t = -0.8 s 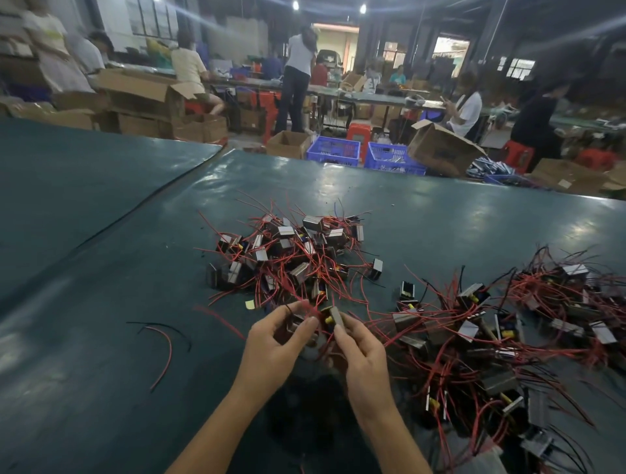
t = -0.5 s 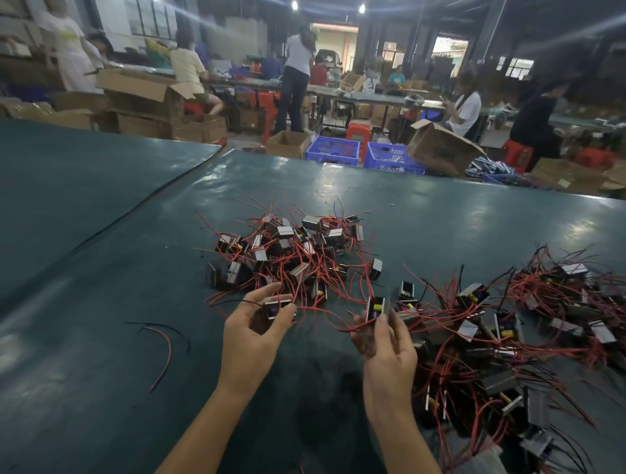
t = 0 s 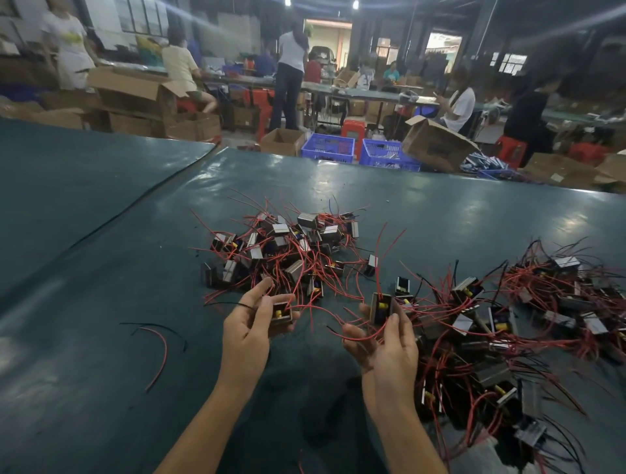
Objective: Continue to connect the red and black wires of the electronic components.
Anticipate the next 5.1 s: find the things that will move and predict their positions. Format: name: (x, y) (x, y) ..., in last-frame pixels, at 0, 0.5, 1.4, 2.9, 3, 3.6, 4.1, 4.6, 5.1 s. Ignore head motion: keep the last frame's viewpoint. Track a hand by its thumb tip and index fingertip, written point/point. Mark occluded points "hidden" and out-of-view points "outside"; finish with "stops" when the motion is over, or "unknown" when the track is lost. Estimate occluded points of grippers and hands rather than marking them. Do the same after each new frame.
small black electronic component with red and black wires: (281, 314) (291, 354) hidden hidden hidden hidden (294, 388) hidden hidden
small black electronic component with red and black wires: (381, 308) (400, 309) (358, 338) (354, 353) (347, 359) hidden hidden hidden (344, 368)
left hand: (266, 300)/(274, 281) (299, 326)/(311, 325) (323, 333)/(323, 339) (311, 327)/(319, 318) (307, 324)/(313, 315) (330, 344)/(337, 341) (332, 352)/(333, 343) (329, 348)/(325, 340) (334, 345)/(336, 342)
right hand: (390, 314)/(384, 297) (406, 316)/(404, 300) (342, 332)/(369, 304) (327, 333)/(322, 329) (316, 336)/(313, 335) (319, 327)/(317, 327) (325, 329)/(325, 319) (328, 331)/(329, 330) (326, 326)/(328, 316)

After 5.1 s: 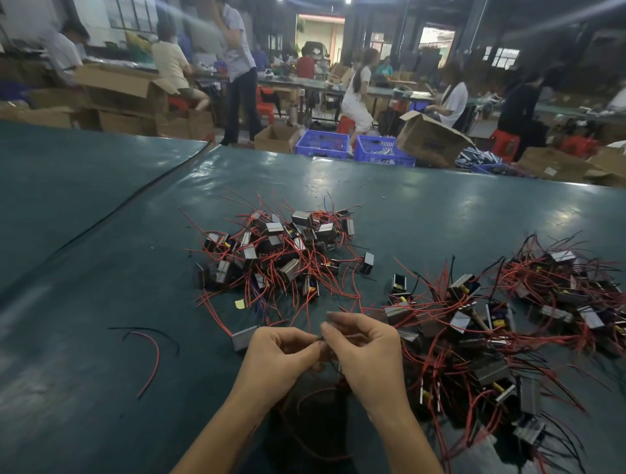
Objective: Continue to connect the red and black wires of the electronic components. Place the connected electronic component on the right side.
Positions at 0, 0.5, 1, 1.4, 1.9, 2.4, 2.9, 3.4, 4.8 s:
small black electronic component with red and black wires: hidden hidden hidden hidden hidden hidden (278, 368) (278, 371) (294, 380)
small black electronic component with red and black wires: (339, 369) (341, 374) (341, 408) (334, 408) (328, 418) (325, 412) (317, 398) (322, 384) (332, 390)
left hand: (329, 346)/(331, 343) (329, 351)/(334, 350) (324, 357)/(328, 359) (316, 356)/(322, 357) (328, 361)/(329, 359) (318, 350)/(321, 346) (262, 321)/(264, 330) (273, 375)/(283, 352) (310, 327)/(321, 317)
right hand: (321, 327)/(323, 316) (320, 330)/(327, 329) (323, 342)/(337, 370) (312, 360)/(320, 360) (324, 348)/(333, 367) (321, 337)/(322, 358) (315, 324)/(324, 323) (312, 339)/(319, 320) (322, 330)/(323, 328)

